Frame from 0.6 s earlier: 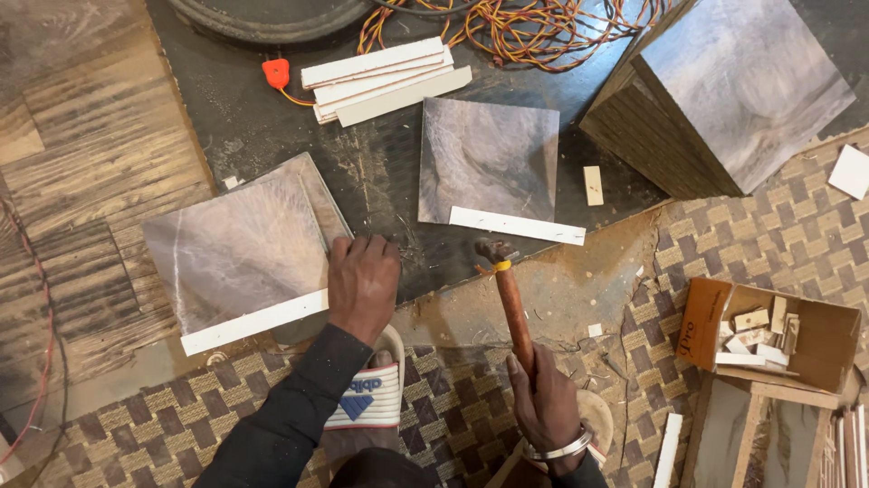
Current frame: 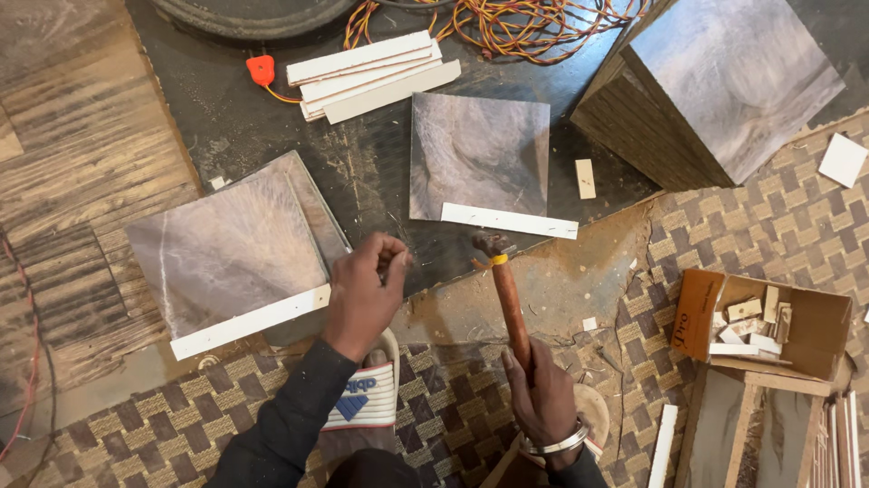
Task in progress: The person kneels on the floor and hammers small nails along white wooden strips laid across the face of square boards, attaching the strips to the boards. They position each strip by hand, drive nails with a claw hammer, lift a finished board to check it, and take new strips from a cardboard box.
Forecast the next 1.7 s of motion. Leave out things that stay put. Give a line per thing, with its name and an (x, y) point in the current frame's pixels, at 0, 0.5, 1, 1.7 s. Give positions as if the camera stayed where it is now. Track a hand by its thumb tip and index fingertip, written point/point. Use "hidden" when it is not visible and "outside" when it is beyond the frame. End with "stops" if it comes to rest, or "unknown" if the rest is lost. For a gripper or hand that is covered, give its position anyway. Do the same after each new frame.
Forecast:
hammer with wooden handle: (508, 298) (515, 295) (518, 279) (512, 276)
left hand: (404, 255)/(400, 256) (418, 251)/(425, 233) (423, 233)/(429, 219) (412, 226)/(427, 231)
right hand: (508, 354)/(519, 340) (511, 352)/(522, 336) (512, 339)/(520, 322) (508, 337)/(513, 321)

